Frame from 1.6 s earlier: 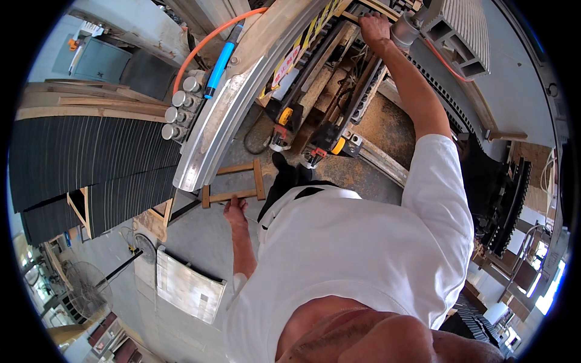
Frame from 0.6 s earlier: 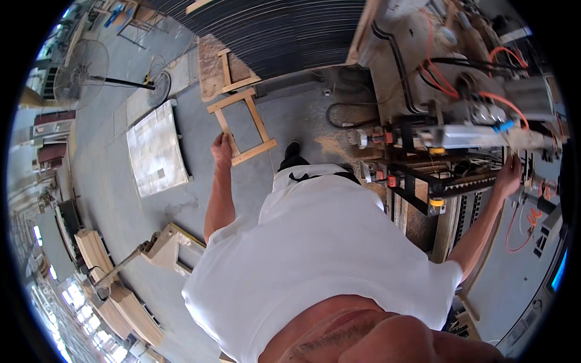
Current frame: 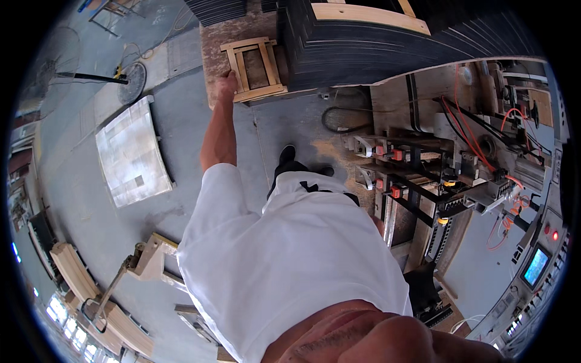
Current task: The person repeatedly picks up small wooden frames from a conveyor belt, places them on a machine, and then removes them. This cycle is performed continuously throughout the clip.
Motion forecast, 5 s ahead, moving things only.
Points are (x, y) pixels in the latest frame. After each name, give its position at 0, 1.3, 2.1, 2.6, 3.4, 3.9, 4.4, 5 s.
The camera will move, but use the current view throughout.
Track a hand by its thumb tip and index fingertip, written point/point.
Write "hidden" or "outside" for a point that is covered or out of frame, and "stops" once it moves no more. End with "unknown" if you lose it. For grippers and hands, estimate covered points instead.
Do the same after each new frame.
small wooden frame: (254, 69) (263, 82) stops
small wooden frame: hidden (500, 192) (500, 192) (492, 178) (444, 204) (411, 168) (368, 149) (313, 146)
small wooden frame: hidden (391, 341) (464, 269) (459, 246) (478, 180) (489, 174) stops
left hand: (232, 71)/(231, 70) (341, 137)/(339, 136) (440, 197)/(436, 196) (484, 178)/(479, 180) (415, 191)/(410, 192) (382, 164)/(379, 165) (345, 149)/(343, 150) (293, 153)/(294, 151)
right hand: (366, 217)/(366, 213) (379, 343)/(378, 347) (452, 275)/(456, 275) (451, 256)/(455, 255) (473, 187)/(476, 180) (483, 179)/(484, 174) stops

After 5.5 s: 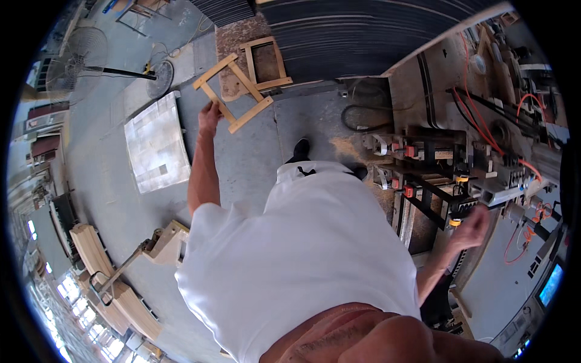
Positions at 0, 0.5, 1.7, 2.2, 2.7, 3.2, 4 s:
small wooden frame: (233, 93) (265, 63) (264, 71) stops
small wooden frame: hidden hidden hidden (513, 189) (513, 189) (511, 180) (430, 185)
small wooden frame: hidden hidden hidden (377, 356) (447, 326) (478, 265) (503, 184)
left hand: (218, 102)/(220, 100) (254, 65)/(252, 64) (249, 97)/(242, 90) (323, 126)/(320, 127) (465, 201)/(463, 202) (508, 179)/(503, 180) (405, 181)/(401, 182)
right hand: (478, 206)/(481, 202) (371, 213)/(373, 209) (368, 204)/(373, 201) (371, 356)/(372, 360) (434, 329)/(438, 330) (467, 278)/(471, 276) (496, 186)/(499, 179)

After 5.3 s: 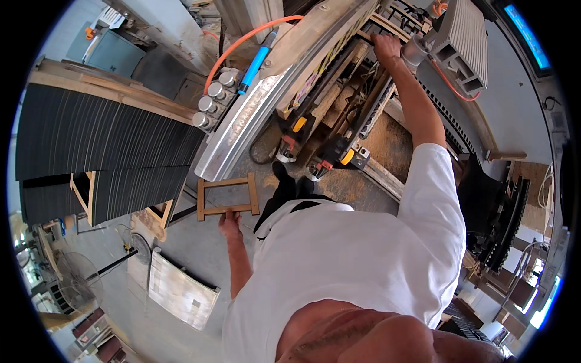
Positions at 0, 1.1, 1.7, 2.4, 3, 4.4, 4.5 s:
small wooden frame: (227, 197) (151, 209) (152, 204) (156, 212) stops
small wooden frame: (385, 32) hidden hidden (374, 46) (374, 46) (326, 142) (314, 148)
small wooden frame: hidden hidden hidden (446, 320) (473, 278) (368, 67) (369, 62)
left hand: (228, 208)/(231, 209) (152, 215)/(154, 213) (159, 207)/(159, 208) (218, 197)/(220, 197) (250, 174)/(252, 173) (299, 157)/(300, 161) (288, 168)/(290, 172)
right hand: (380, 43)/(373, 38) (290, 213)/(289, 209) (294, 219)/(296, 219) (441, 315)/(449, 318) (450, 290)/(458, 288) (362, 81)/(359, 73) (363, 76)/(359, 69)

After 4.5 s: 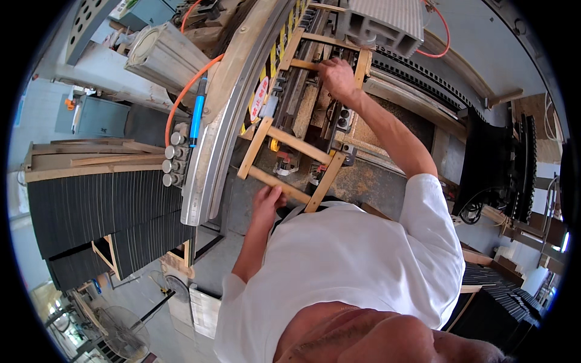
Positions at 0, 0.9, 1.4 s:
small wooden frame: (290, 163) (244, 209) (243, 224)
small wooden frame: (325, 56) (329, 22) (328, 20)
left hand: (279, 186)/(283, 188) (247, 221)/(249, 222) (248, 233)/(251, 234)
right hand: (325, 72)/(318, 66) (328, 36)/(325, 35) (331, 33)/(328, 33)

